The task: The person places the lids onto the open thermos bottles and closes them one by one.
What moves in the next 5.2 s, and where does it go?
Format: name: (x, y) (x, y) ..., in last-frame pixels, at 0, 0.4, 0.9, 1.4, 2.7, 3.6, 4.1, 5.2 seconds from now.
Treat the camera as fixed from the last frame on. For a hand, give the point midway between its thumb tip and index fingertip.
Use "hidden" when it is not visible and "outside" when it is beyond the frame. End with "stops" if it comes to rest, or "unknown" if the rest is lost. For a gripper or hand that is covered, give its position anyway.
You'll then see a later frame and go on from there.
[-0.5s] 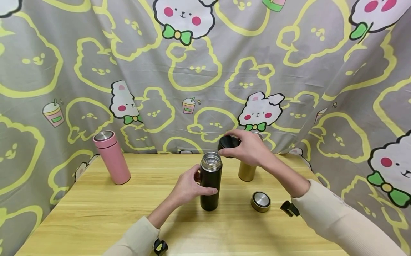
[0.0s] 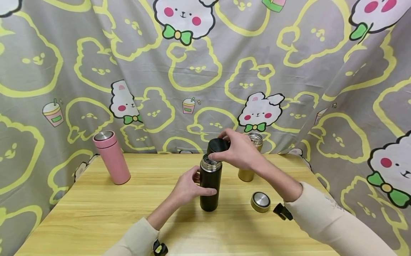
black thermos lid: (218, 148) (214, 153) (213, 155) stops
right hand: (214, 148) (208, 154) (206, 156) (205, 156) (205, 158) (209, 153) stops

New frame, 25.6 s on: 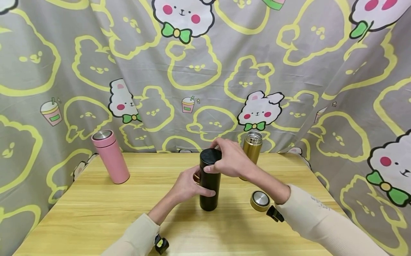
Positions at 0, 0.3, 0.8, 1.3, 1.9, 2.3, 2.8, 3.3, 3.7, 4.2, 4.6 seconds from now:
black thermos bottle: (209, 185) (209, 185) (209, 185) (208, 184) (173, 162) (150, 157) (145, 160) stops
black thermos lid: (211, 157) (210, 157) (211, 158) (210, 156) (171, 138) (146, 132) (138, 134) stops
left hand: (213, 184) (213, 184) (212, 184) (210, 183) (175, 162) (151, 155) (144, 156) (142, 153) (142, 153) (142, 174) (151, 181)
right hand: (207, 160) (208, 160) (208, 161) (209, 158) (216, 163) (219, 165) (220, 167) (220, 170) (222, 170) (230, 170) (234, 174)

